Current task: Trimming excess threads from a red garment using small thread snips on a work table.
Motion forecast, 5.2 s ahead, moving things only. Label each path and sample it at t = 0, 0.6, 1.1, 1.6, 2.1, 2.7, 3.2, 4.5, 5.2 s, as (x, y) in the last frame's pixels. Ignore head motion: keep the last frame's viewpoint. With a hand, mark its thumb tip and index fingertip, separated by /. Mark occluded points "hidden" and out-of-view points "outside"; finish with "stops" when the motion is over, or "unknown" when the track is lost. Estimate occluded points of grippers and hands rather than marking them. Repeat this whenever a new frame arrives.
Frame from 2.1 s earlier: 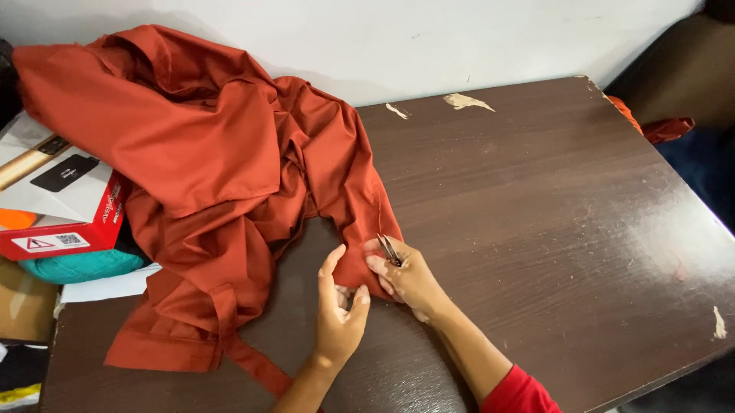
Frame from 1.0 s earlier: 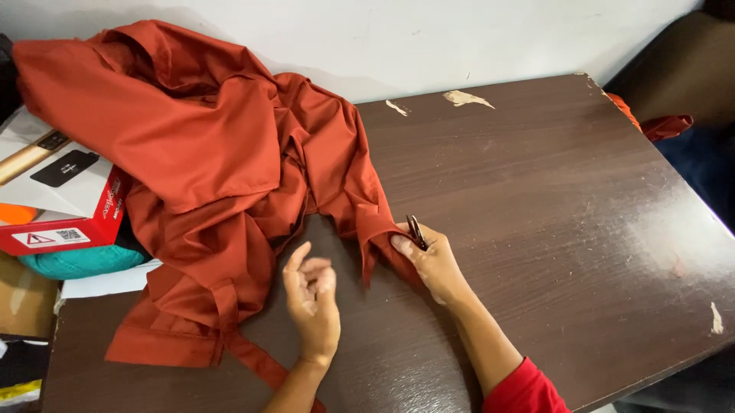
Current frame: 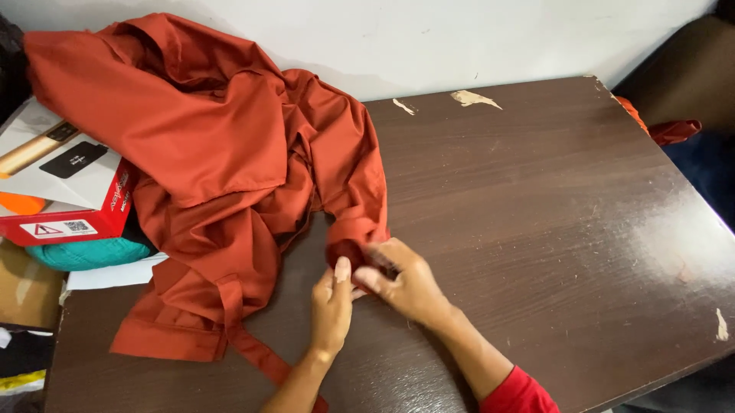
small metal thread snips: (385, 265) (406, 242) (391, 252) (378, 302) (382, 332) (410, 242) (377, 282) (376, 272) (432, 226)
left hand: (343, 263)/(351, 283) (337, 256)/(332, 284) (347, 261)/(336, 243) (336, 254)/(334, 245) (337, 253)/(341, 253) (316, 249)/(322, 242) (336, 260)/(330, 237) (362, 281)/(358, 256) (316, 260)/(321, 247)
right hand: (362, 270)/(366, 246) (384, 242)/(384, 262) (367, 259)/(377, 267) (364, 330)/(391, 320) (374, 361)/(397, 346) (400, 252)/(410, 241) (354, 285)/(355, 293) (376, 274)/(376, 268) (411, 231)/(408, 244)

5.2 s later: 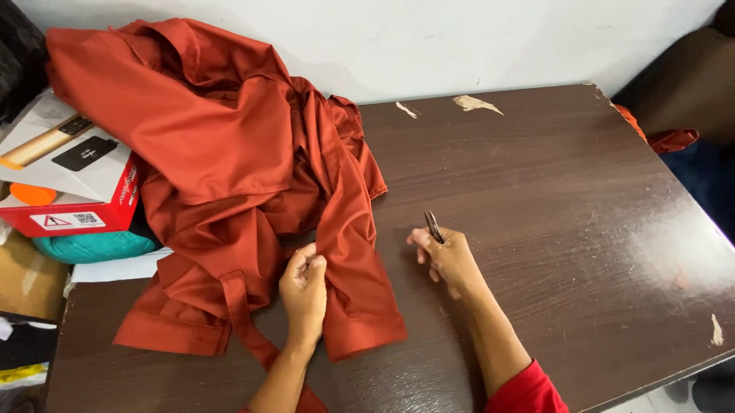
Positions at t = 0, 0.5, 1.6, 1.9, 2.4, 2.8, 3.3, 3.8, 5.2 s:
small metal thread snips: (434, 227) (417, 235) (413, 246) (388, 264) (406, 260) (390, 265) (386, 259) (414, 257) (386, 329)
left hand: (320, 259)/(324, 246) (319, 261)/(327, 247) (366, 276)/(364, 250) (368, 278)/(367, 250) (357, 275)/(364, 252) (357, 269)/(358, 252) (364, 273)/(364, 255) (329, 251)/(328, 236) (273, 237)/(276, 239)
right hand: (414, 231)/(410, 245) (398, 242)/(398, 255) (379, 253)/(382, 253) (382, 270)/(377, 258) (385, 262)/(385, 271) (383, 274)/(387, 257) (383, 266)/(386, 259) (400, 258)/(401, 272) (363, 341)/(369, 353)

